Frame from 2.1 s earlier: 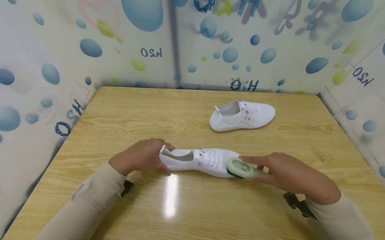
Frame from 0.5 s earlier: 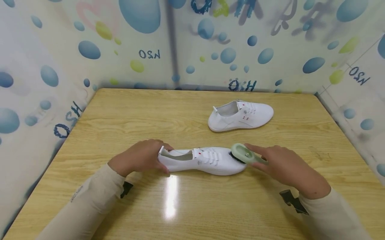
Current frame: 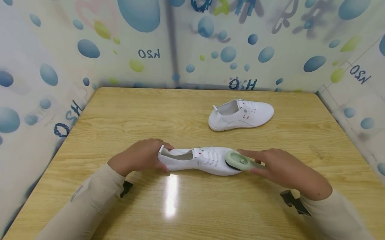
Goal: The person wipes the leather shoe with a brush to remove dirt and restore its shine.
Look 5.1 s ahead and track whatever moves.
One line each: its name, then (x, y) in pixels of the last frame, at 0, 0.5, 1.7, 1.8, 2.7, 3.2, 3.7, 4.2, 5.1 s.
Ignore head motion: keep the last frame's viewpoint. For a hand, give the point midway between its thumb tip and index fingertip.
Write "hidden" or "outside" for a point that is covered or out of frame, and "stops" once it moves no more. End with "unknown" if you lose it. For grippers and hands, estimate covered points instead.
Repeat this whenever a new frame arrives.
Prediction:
light green shoe brush: (245, 163) (242, 153) (247, 155) (250, 159) (246, 158) (238, 161) (245, 155) (242, 162) (245, 160)
right hand: (240, 161) (239, 152) (244, 156) (246, 160) (241, 158) (234, 160) (241, 156) (237, 162) (240, 160)

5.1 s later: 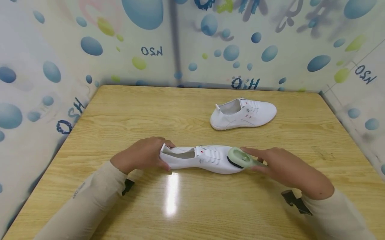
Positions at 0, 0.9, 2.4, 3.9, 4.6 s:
white leather shoe: (205, 159) (204, 158) (204, 157) (208, 149) (209, 152)
light green shoe brush: (247, 160) (249, 157) (240, 155) (247, 136) (245, 137)
left hand: (170, 161) (169, 161) (170, 161) (177, 147) (177, 142)
right hand: (242, 160) (244, 158) (236, 154) (246, 136) (243, 137)

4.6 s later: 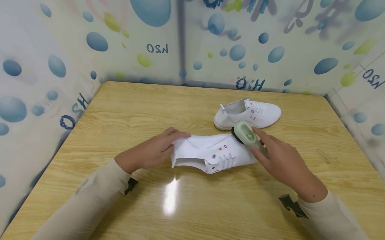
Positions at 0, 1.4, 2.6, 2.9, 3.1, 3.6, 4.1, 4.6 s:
white leather shoe: (214, 153) (212, 158) (212, 160) stops
light green shoe brush: (250, 138) (246, 146) (231, 154) (219, 157) (216, 158) (211, 160) (215, 158) (205, 159)
right hand: (249, 138) (249, 147) (242, 153) (232, 160) (230, 160) (222, 161) (226, 158) (214, 163)

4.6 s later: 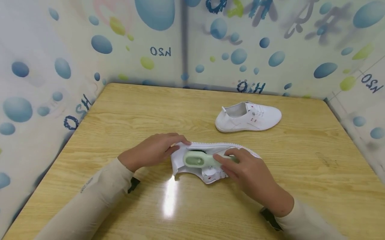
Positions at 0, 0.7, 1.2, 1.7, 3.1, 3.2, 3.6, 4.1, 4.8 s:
light green shoe brush: (207, 160) (230, 153) (207, 158) (221, 155) (207, 157) (211, 157) (231, 155) (206, 160) (226, 155)
right hand: (216, 164) (238, 156) (217, 162) (230, 159) (215, 161) (220, 160) (236, 159) (213, 162) (235, 159)

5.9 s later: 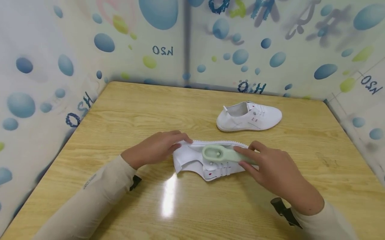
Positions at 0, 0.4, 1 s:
light green shoe brush: (225, 155) (213, 158) (233, 162)
right hand: (233, 158) (222, 161) (243, 169)

